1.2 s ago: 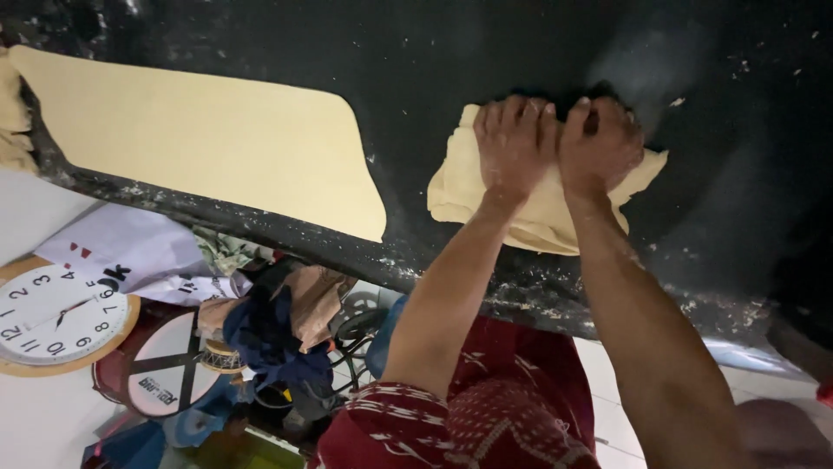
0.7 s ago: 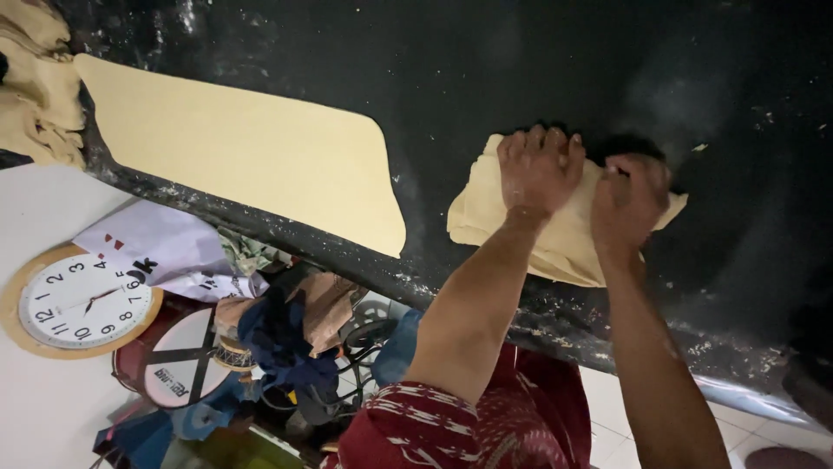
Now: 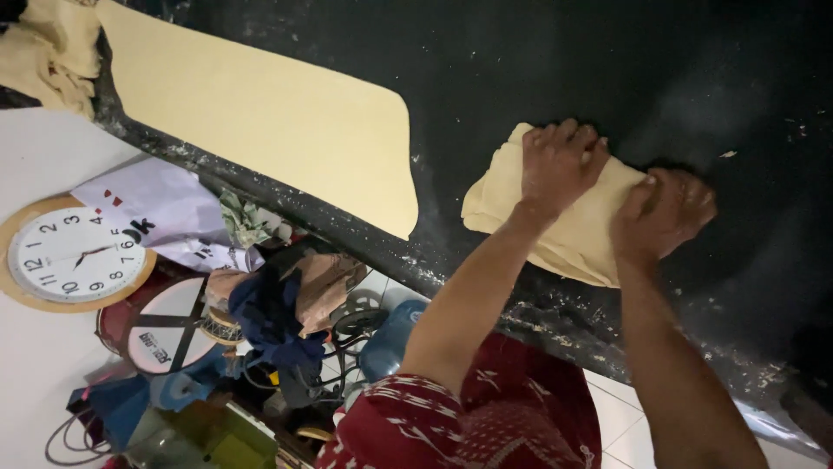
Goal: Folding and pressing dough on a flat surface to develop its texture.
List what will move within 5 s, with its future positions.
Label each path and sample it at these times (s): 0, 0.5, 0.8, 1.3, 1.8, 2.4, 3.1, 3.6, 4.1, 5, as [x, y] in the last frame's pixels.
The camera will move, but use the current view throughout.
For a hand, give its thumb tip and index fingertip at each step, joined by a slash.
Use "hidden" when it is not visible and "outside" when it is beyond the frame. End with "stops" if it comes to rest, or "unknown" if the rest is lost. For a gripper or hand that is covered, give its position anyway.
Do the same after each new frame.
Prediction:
left hand: [601, 139]/[590, 149] [612, 152]/[604, 149] [616, 145]/[604, 146] [611, 138]/[596, 156] [612, 139]/[596, 141] [569, 122]/[559, 131] [563, 109]/[548, 124] [530, 109]/[525, 126] [532, 109]/[525, 135] [539, 111]/[534, 113]
right hand: [658, 180]/[655, 174] [656, 178]/[654, 182] [654, 178]/[654, 177] [636, 145]/[635, 142] [639, 136]/[634, 151] [637, 136]/[643, 139] [604, 128]/[606, 149] [607, 126]/[607, 150] [624, 134]/[620, 135] [679, 178]/[670, 188]

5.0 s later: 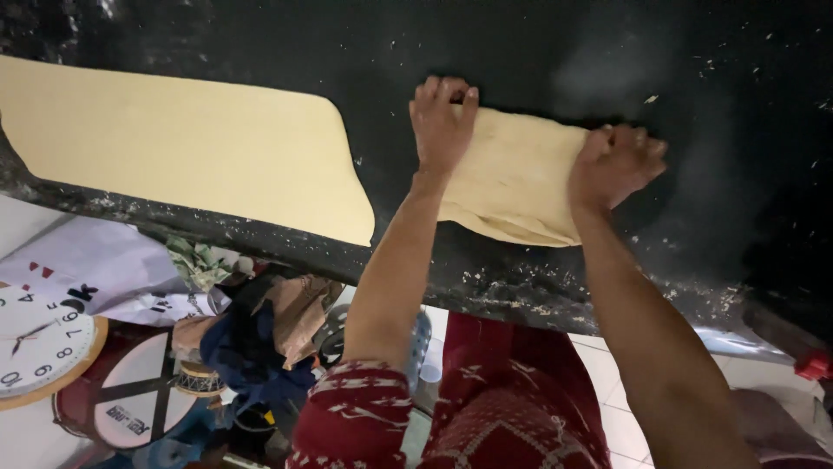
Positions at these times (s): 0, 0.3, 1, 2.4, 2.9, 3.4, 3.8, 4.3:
left hand: [471, 92]/[466, 95] [504, 191]/[497, 166] [524, 180]/[516, 150] [543, 141]/[542, 109] [544, 136]/[538, 114] [490, 103]/[481, 112] [489, 103]/[480, 116] [484, 144]/[483, 117]
right hand: [614, 131]/[609, 144] [607, 124]/[601, 144] [619, 137]/[616, 139] [574, 180]/[576, 172] [582, 122]/[583, 129] [582, 117]/[583, 134] [588, 113]/[588, 129] [575, 170]/[601, 128]

